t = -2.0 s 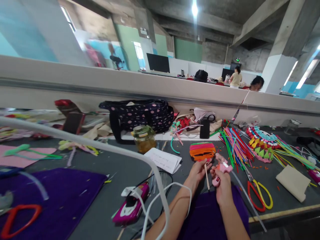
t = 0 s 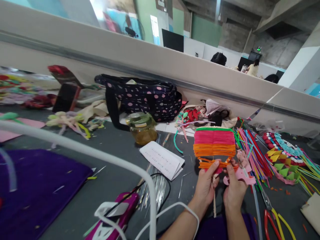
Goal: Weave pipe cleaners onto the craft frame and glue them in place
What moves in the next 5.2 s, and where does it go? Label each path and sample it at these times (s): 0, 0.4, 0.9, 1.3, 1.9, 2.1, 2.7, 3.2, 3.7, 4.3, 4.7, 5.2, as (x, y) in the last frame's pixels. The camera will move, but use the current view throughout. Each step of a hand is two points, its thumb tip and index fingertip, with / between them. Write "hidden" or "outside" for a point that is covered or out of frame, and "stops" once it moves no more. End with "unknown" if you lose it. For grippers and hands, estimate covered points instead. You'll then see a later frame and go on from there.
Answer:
striped pipe cleaner fan with handle: (214, 149) (216, 149) (217, 150) (217, 150) (216, 148) (214, 148) (213, 150) (214, 150) (199, 145) (194, 143) (196, 142) (197, 142)
pink hot glue gun: (245, 171) (244, 172) (246, 170) (244, 169) (244, 167) (244, 167) (243, 166) (243, 167) (241, 167) (228, 173) (231, 172) (233, 173)
left hand: (219, 163)/(220, 161) (216, 161)/(218, 162) (212, 162)/(216, 160) (209, 157)/(213, 159) (215, 160)/(213, 158) (215, 160)/(213, 158) (217, 162)/(214, 162) (219, 162)/(218, 163) (204, 153)/(204, 156) (197, 151)/(203, 155) stops
right hand: (229, 166)/(231, 164) (230, 165)/(236, 160) (232, 164)/(233, 164) (230, 164)/(231, 163) (230, 163)/(232, 162) (230, 163)/(232, 161) (230, 162)/(232, 161) (230, 162)/(231, 162) (231, 169)/(228, 168) (218, 178)/(218, 175) (221, 177)/(218, 176) (223, 178)/(221, 175)

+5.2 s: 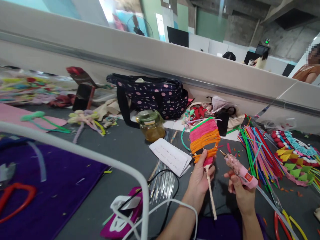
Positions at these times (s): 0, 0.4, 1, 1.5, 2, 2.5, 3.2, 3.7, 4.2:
pink hot glue gun: (242, 172) (237, 174) (236, 174) (235, 174) (235, 175) (233, 175) (240, 178) (243, 175) (246, 175)
left hand: (207, 149)/(211, 154) (206, 150)/(212, 154) (207, 152)/(214, 156) (208, 152)/(214, 156) (207, 153)/(213, 156) (207, 151)/(211, 154) (205, 150)/(203, 153) (208, 157)/(203, 155) (209, 156)/(203, 153)
right hand: (231, 176)/(229, 173) (225, 178)/(225, 173) (226, 178)/(225, 175) (225, 178)/(225, 172) (225, 178)/(225, 174) (224, 179)/(224, 176) (229, 182)/(227, 178) (234, 182)/(230, 179) (238, 182)/(233, 182)

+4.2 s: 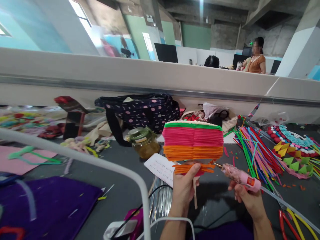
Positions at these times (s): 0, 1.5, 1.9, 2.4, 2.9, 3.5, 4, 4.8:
pink hot glue gun: (242, 177) (234, 179) (232, 181) (233, 180) (233, 181) (230, 182) (229, 183) (231, 181)
left hand: (200, 165)/(195, 163) (199, 159)/(200, 163) stops
right hand: (234, 186)/(231, 187) (225, 188)/(224, 188) (223, 190)/(221, 188) (223, 188)/(223, 189) (223, 190)/(222, 188) (220, 192)/(220, 191) (220, 194)/(219, 191) (223, 190)/(221, 188)

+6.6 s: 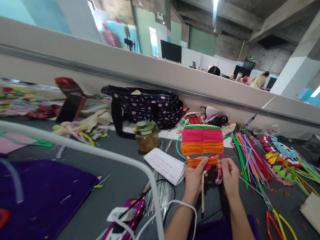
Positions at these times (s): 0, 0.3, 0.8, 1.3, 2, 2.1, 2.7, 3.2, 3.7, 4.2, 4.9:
striped pipe cleaner fan with handle: (202, 145) (206, 147) (206, 147) (207, 147) (208, 148) (208, 148) (208, 149) (214, 150) (225, 153) (228, 154) (231, 154)
left hand: (208, 158)/(206, 159) (211, 159)/(209, 160) (212, 159)/(210, 160) (214, 160)/(212, 161) (214, 161)/(213, 161) (214, 161)/(213, 161) (213, 161)/(213, 161) (217, 162)/(216, 164) (216, 162)/(222, 165) (217, 163)/(219, 166) (221, 164)/(222, 166)
right hand: (224, 160)/(220, 164) (221, 159)/(221, 165) (222, 161)/(220, 166) (223, 160)/(223, 161) (225, 160)/(224, 159) (228, 161)/(227, 158) (223, 165)/(220, 162) (238, 159)/(236, 154) (241, 160)/(240, 159) (244, 160)/(243, 159) (247, 159)/(244, 159)

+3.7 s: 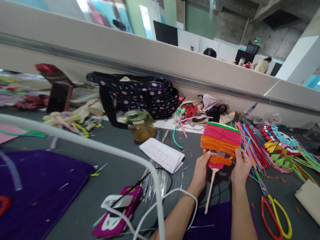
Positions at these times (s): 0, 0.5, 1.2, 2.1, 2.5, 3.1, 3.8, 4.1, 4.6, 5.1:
striped pipe cleaner fan with handle: (221, 143) (224, 144) (227, 144) (226, 144) (227, 144) (221, 141) (218, 141) (217, 140) (213, 140) (212, 140)
left hand: (211, 152)/(217, 155) (212, 153)/(214, 156) (215, 155)/(217, 157) (214, 154)/(214, 157) (215, 155)/(215, 157) (212, 153)/(211, 155) (211, 151)/(211, 150) (213, 153)/(211, 151) (211, 152)/(210, 153) (211, 152)/(210, 150)
right hand: (238, 150)/(236, 149) (241, 150)/(240, 149) (244, 149)/(241, 149) (243, 151)/(242, 148) (244, 150)/(243, 149) (233, 150)/(238, 141) (229, 151)/(235, 141) (228, 151)/(234, 140) (225, 152)/(231, 140) (224, 152)/(229, 140)

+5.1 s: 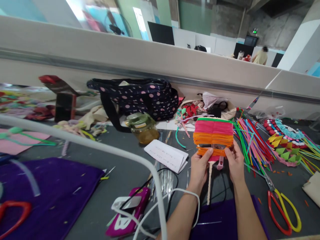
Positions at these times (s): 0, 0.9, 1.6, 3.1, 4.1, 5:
right hand: (227, 149)/(231, 137) (224, 153)/(223, 150) (222, 155)/(221, 150) (228, 150)/(228, 148) (225, 152)/(229, 145) (224, 153)/(224, 152)

